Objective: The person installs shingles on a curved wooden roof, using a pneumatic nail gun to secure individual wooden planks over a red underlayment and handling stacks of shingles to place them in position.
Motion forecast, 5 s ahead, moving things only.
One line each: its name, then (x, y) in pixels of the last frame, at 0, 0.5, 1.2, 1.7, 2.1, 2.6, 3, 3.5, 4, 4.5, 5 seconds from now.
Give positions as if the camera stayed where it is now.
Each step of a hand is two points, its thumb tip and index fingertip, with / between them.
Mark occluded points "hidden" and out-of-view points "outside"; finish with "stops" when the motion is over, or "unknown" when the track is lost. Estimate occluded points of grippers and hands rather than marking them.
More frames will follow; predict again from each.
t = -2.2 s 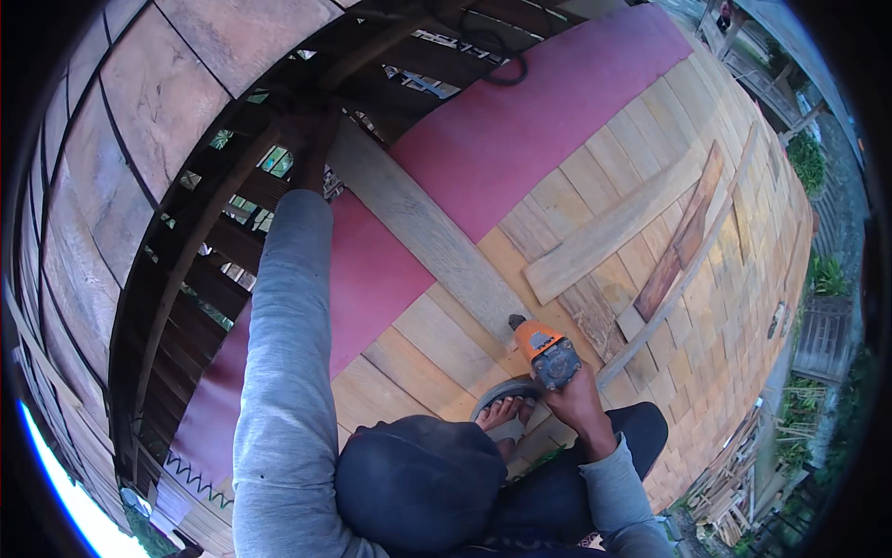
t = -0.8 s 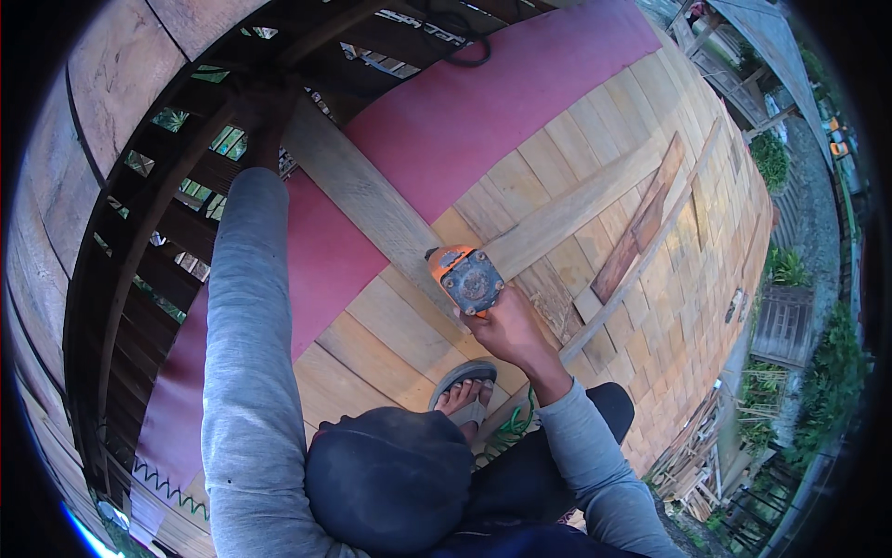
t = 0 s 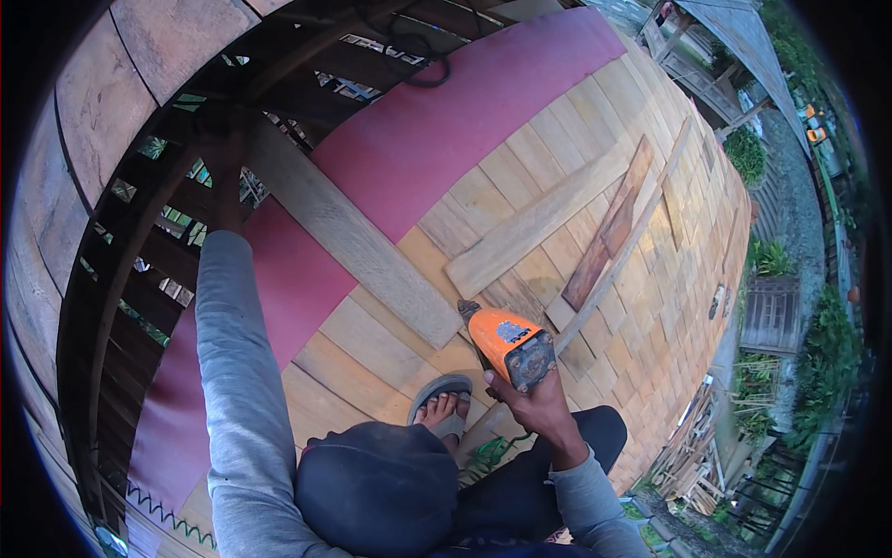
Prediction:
orange pneumatic nail gun: (510, 346) (562, 350) (615, 413) (615, 431) (609, 428) (612, 387) (603, 383) (603, 364) (574, 337) (576, 343) (557, 343)
bunch of loose wooden shingles: (608, 230) (608, 230) (633, 197) (637, 209) (596, 195) (594, 213) (519, 166) (170, 215) hidden hidden hidden
green coiled air hose: (488, 455) (507, 462) hidden hidden (524, 480) (195, 549) (205, 555) (179, 527) (288, 543) (499, 449) (506, 456)
left hand: (241, 110)/(223, 105) (267, 202)/(233, 185) (623, 250)/(621, 211) (616, 231)/(610, 220) (586, 219)/(583, 202) (586, 234)/(580, 220) (513, 193)/(503, 169) (154, 251)/(145, 235) (97, 265)/(85, 254) (133, 234)/(116, 224) (291, 332)/(259, 296)
right hand: (487, 372)/(494, 356) (536, 364)/(551, 351) (590, 414)/(598, 411) (587, 436)/(599, 430) (584, 434)/(597, 425) (586, 399)/(599, 388) (578, 400)/(591, 386) (577, 377)/(587, 365) (553, 351)/(561, 345) (556, 355)/(565, 346) (537, 356)/(562, 338)

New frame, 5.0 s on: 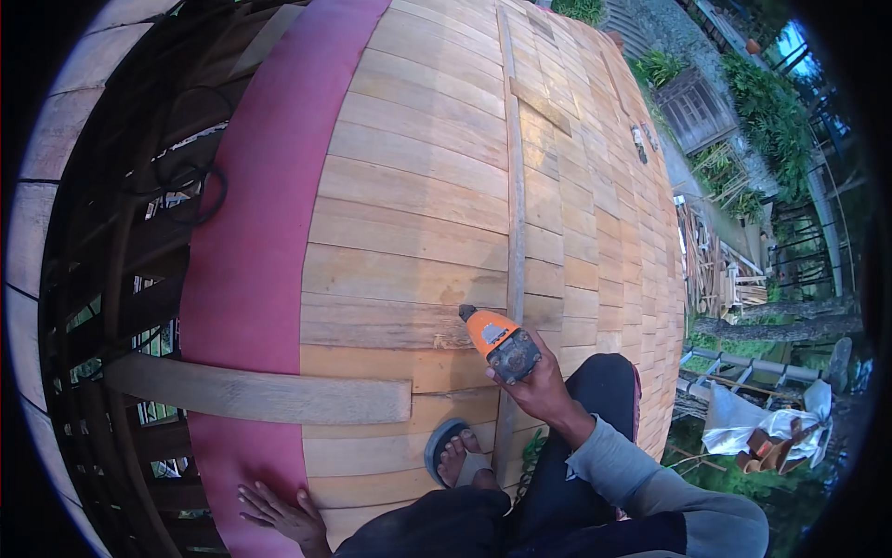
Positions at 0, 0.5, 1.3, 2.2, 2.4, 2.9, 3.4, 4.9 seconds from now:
orange pneumatic nail gun: (500, 343) (519, 388) (721, 425) outside (673, 546) (729, 464) (601, 507) outside
green coiled air hose: (531, 460) (574, 532) outside outside outside outside outside outside
left hand: (290, 487)/(246, 481) (324, 483)/(269, 469) outside outside outside outside outside outside
right hand: (490, 370)/(502, 334) (518, 437)/(522, 380) (714, 462)/(699, 427) outside/(689, 556) (670, 557)/(666, 542) (706, 482)/(713, 461) (610, 515)/(611, 501) outside

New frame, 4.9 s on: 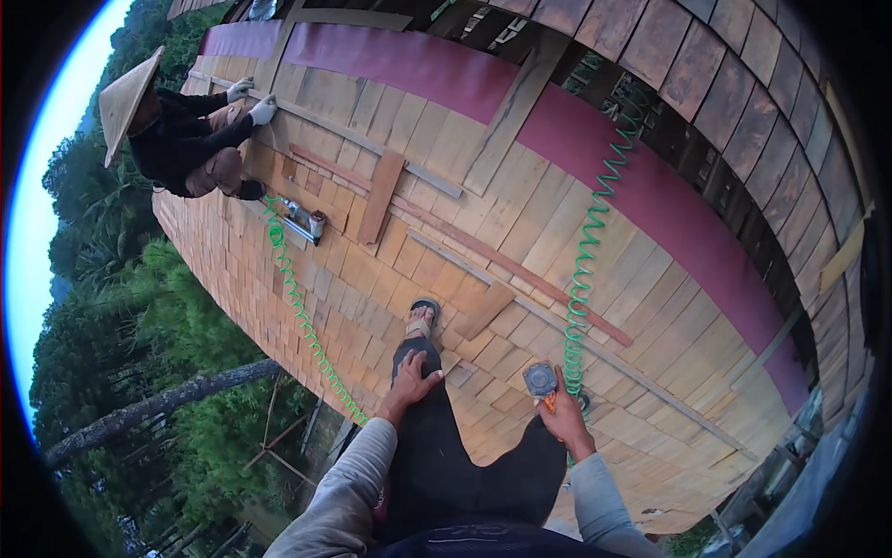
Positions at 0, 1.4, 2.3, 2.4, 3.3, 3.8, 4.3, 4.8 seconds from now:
orange pneumatic nail gun: (542, 382) (356, 269) (354, 252) (354, 252) (356, 245) (357, 245) (361, 245) (406, 348)
green coiled air hose: (574, 342) (456, 308) (466, 332) (468, 332) (469, 334) (469, 330) (473, 345) (486, 352)
left hand: (445, 374)/(425, 350) (426, 179)/(440, 161) (426, 175)/(441, 157) (425, 176)/(440, 158) (426, 181)/(443, 157) (452, 195)/(477, 168) (454, 190)/(478, 165) (440, 223)/(453, 196)
right hand: (544, 405)/(566, 368) (349, 285)/(377, 265) (347, 265)/(372, 249) (347, 265)/(372, 249) (351, 258)/(374, 245) (353, 258)/(376, 244) (356, 257)/(379, 243) (388, 360)/(426, 361)

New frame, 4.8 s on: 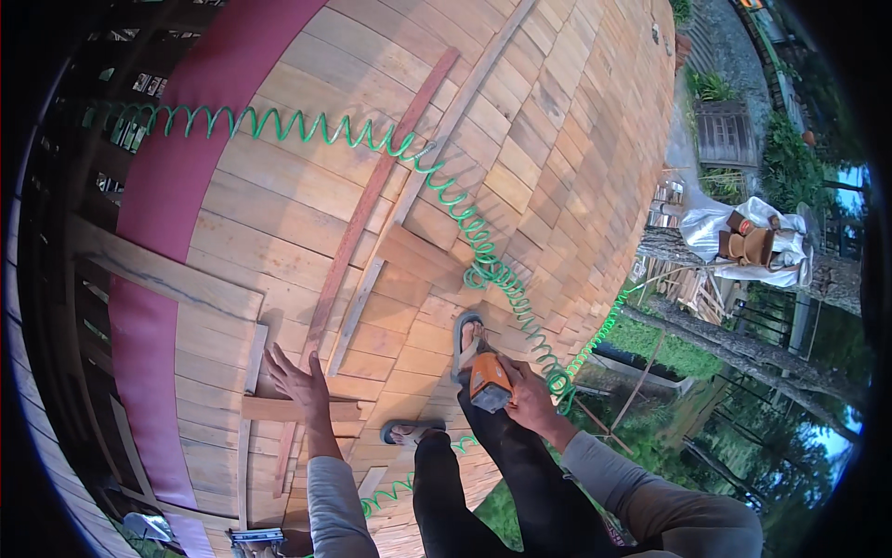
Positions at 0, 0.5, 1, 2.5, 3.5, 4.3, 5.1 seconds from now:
orange pneumatic nail gun: (489, 382) (658, 411) (623, 403) (647, 181) (531, 147) (481, 244) (471, 239)
long pale wooden batten: (467, 91) (467, 91) (461, 98) (518, 21) (472, 111) (481, 120) (479, 114)
green coiled air hose: (484, 265) (481, 277) (479, 271) (477, 209) (478, 227) (472, 211) (458, 209)
left hand: (314, 351)/(275, 341) (373, 304)/(354, 288) (361, 306)/(356, 290) (382, 327)/(377, 312) (409, 282)/(387, 295) (411, 275)/(385, 291) (404, 277)/(378, 293)
right hand: (507, 402)/(504, 355) (645, 417)/(650, 408) (615, 416)/(619, 414) (643, 203)/(640, 182) (525, 158)/(529, 157) (487, 271)/(489, 260) (482, 257)/(480, 246)

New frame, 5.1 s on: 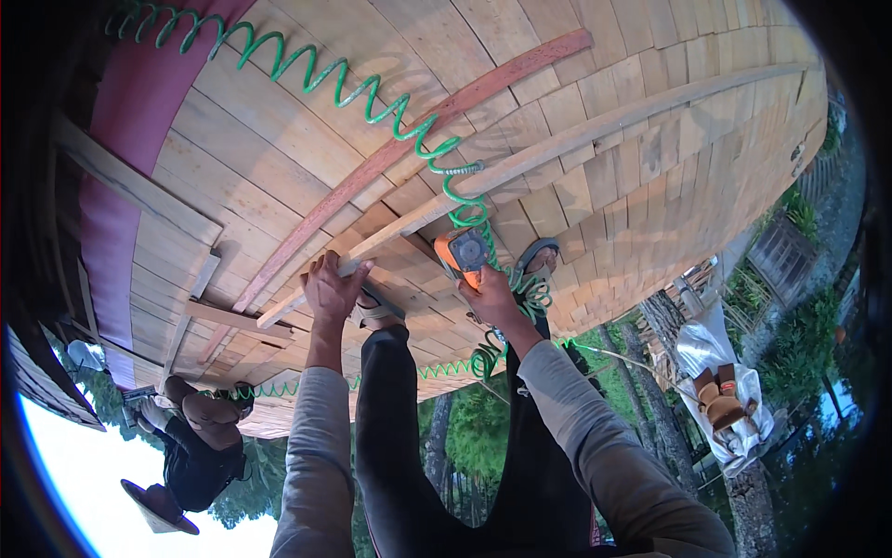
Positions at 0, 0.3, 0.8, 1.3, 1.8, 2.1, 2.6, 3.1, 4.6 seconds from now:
orange pneumatic nail gun: (464, 254) (502, 283) (524, 290) (487, 315) (461, 308) (592, 295) (636, 236) (636, 247) (655, 21)
long pale wooden batten: (557, 145) (580, 138) (596, 173) (591, 167) (598, 177) (675, 203) (703, 228) (716, 216) (518, 45)
green coiled air hose: (471, 212) (471, 231) (483, 248) (465, 243) (435, 257) (439, 278) (460, 302) (429, 301) (507, 161)
left hand: (371, 261)/(340, 262) (374, 262)/(341, 262) (403, 299)/(364, 293) (351, 279)/(306, 278) (307, 280)/(268, 279) (301, 298)/(254, 297) (288, 360)/(250, 347) (277, 412)/(238, 402) (340, 180)/(291, 183)
right hand: (462, 281)/(468, 267) (492, 312)/(500, 298) (505, 315)/(511, 305) (484, 342)/(490, 329) (448, 334)/(458, 320) (580, 285)/(573, 289) (645, 223)/(622, 210) (651, 224)/(616, 207) outside

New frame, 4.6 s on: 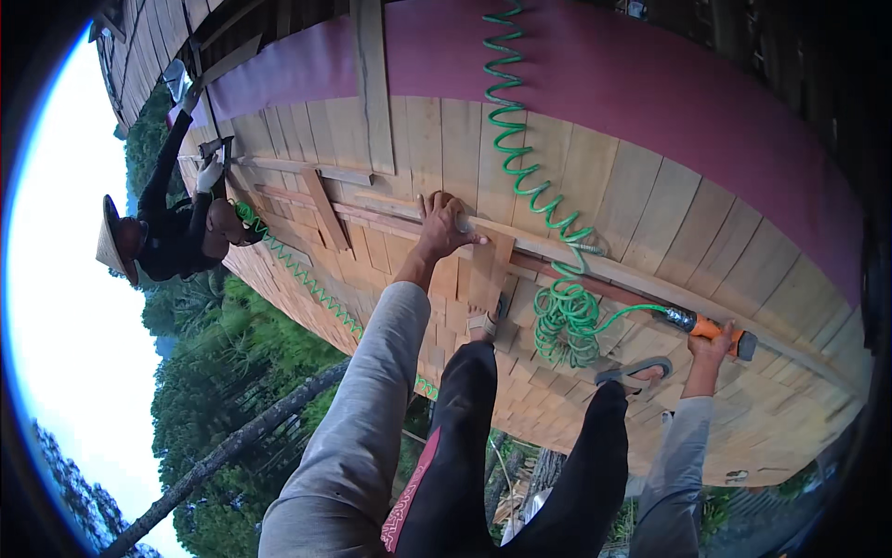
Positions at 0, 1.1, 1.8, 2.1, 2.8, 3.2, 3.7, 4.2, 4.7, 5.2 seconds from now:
orange pneumatic nail gun: (715, 333) (737, 332) (736, 326) (732, 325) (730, 329) (725, 317) (718, 310) (714, 332) (753, 463) (802, 422)
long pale wooden batten: (634, 282) (653, 271) (668, 278) (653, 273) (652, 280) (688, 291) (778, 339) stops
green coiled air hose: (564, 310) (569, 309) (556, 308) (557, 308) (557, 308) (614, 334) (653, 358) (662, 385) (733, 441) (674, 365)
left hand: (489, 242)/(463, 205) (516, 227)/(481, 175) (505, 225)/(472, 223) (495, 218)/(461, 221) (498, 218)/(465, 216) (678, 267)/(668, 235) (786, 326)/(794, 308) (757, 331)/(792, 307) (751, 332)/(780, 299) (750, 332)/(782, 305)
right hand: (735, 315)/(721, 309) (748, 312)/(737, 304) (743, 305)/(739, 310) (743, 306)/(737, 308) (740, 314)/(738, 315) (724, 302)/(719, 307) (714, 297)/(710, 302) (713, 333)/(711, 324) (753, 457)/(750, 456) (812, 412)/(807, 405)

